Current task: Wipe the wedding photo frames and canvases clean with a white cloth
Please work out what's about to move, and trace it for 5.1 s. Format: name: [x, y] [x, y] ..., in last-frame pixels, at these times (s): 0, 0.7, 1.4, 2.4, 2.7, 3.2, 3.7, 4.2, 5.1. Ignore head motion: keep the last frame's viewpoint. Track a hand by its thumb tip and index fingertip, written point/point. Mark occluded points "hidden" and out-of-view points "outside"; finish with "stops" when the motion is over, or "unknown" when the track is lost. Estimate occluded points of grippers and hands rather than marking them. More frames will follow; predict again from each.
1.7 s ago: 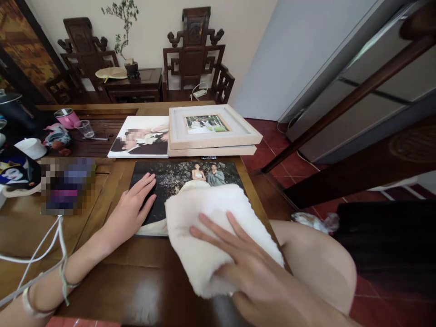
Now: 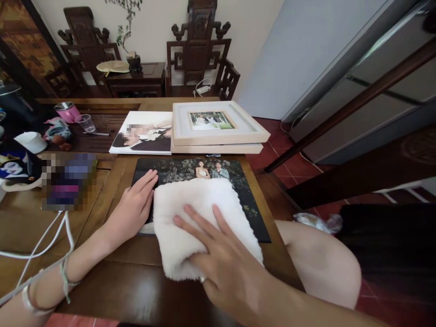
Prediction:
white fluffy cloth: [202, 227] [199, 233] [202, 239] [212, 216] [194, 169] [190, 168] [248, 183] [243, 210] [245, 256]
right hand: [207, 267]/[186, 268] [197, 270]/[182, 272] [203, 277]/[188, 283] [236, 257]/[201, 253] [197, 190]/[173, 183] [200, 187]/[178, 186] [258, 217]/[240, 216] [273, 251]/[247, 253] [277, 310]/[261, 323]

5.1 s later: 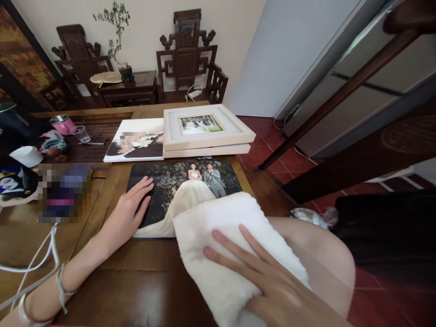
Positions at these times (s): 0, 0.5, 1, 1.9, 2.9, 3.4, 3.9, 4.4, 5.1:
white fluffy cloth: [235, 254] [225, 169] [233, 249] [203, 222] [195, 239] [192, 177] [197, 240] [230, 188] [172, 241]
left hand: [150, 198]/[157, 186] [149, 198]/[155, 183] [149, 199]/[154, 183] [148, 199]/[154, 183] [147, 200]/[155, 183] [147, 200]/[154, 184] [146, 200]/[155, 184] [146, 200]/[154, 184] [127, 185]/[140, 173]
right hand: [265, 305]/[251, 320] [235, 196]/[213, 193] [255, 298]/[237, 309] [203, 259]/[186, 262] [195, 274]/[186, 284] [197, 206]/[171, 195] [202, 280]/[184, 284] [229, 221]/[207, 214] [182, 287]/[163, 285]

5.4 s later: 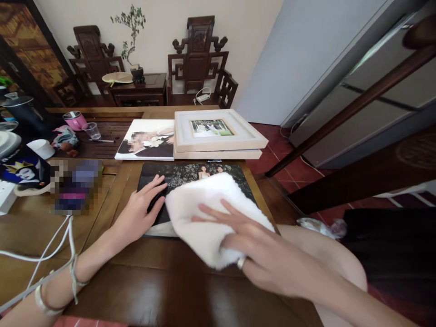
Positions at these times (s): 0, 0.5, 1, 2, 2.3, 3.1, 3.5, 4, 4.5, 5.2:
white fluffy cloth: [217, 216] [169, 167] [232, 173] [233, 172] [249, 208] [241, 178] [245, 248] [236, 178] [230, 249] [210, 197]
right hand: [245, 254]/[208, 253] [173, 183]/[153, 182] [238, 186]/[224, 187] [245, 201]/[223, 198] [265, 253]/[244, 254] [248, 210]/[225, 206] [272, 301]/[254, 308] [244, 206]/[221, 202] [256, 298]/[233, 306] [219, 234]/[192, 228]

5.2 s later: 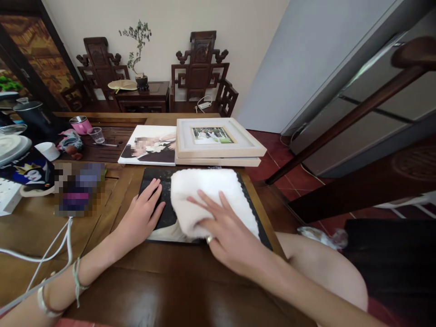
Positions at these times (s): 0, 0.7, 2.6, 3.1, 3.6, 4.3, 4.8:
white fluffy cloth: [210, 203] [201, 184] [235, 181] [247, 213] [247, 206] [250, 227] [231, 193]
right hand: [218, 240]/[192, 233] [202, 212]/[178, 201] [246, 198]/[250, 205] [272, 251]/[248, 251] [275, 235]/[256, 232] [271, 273]/[252, 277] [247, 222]/[225, 221]

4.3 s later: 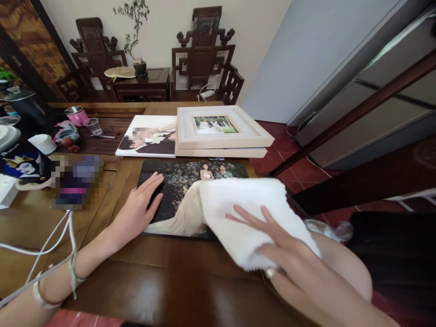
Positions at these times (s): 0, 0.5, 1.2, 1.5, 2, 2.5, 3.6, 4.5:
white fluffy cloth: [253, 221] [234, 186] [225, 235] [210, 180] [206, 237] [196, 171] [205, 181] [244, 179]
right hand: [275, 269]/[254, 272] [250, 216]/[226, 215] [249, 290]/[217, 289] [217, 209]/[189, 200] [203, 282]/[188, 284] [196, 197]/[175, 188] [212, 206]/[185, 200] [240, 205]/[221, 201]

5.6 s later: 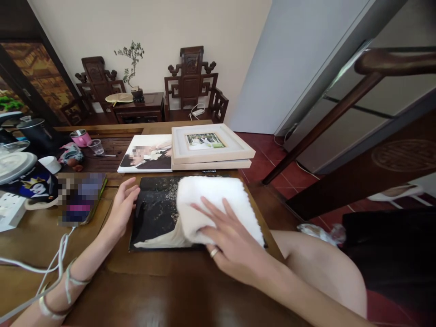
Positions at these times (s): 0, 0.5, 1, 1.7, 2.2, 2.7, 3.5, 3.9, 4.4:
white fluffy cloth: [217, 209] [196, 220] [304, 170] [265, 269] [253, 235] [246, 214] [239, 210] [237, 208] [230, 188]
dark wedding photo board with stand: [193, 212] [187, 214] [226, 159] [218, 202] [201, 216] [197, 214] stops
left hand: [139, 186]/[135, 179] [118, 180]/[119, 179] [150, 193]/[153, 194] [149, 197]/[153, 191] [150, 193]/[155, 193] [151, 193]/[154, 192] [159, 204]/[150, 205] [161, 208]/[158, 194] [160, 208]/[163, 191]
right hand: [209, 242]/[196, 239] [173, 248]/[179, 255] [265, 191]/[307, 236] [275, 212]/[273, 204] unknown

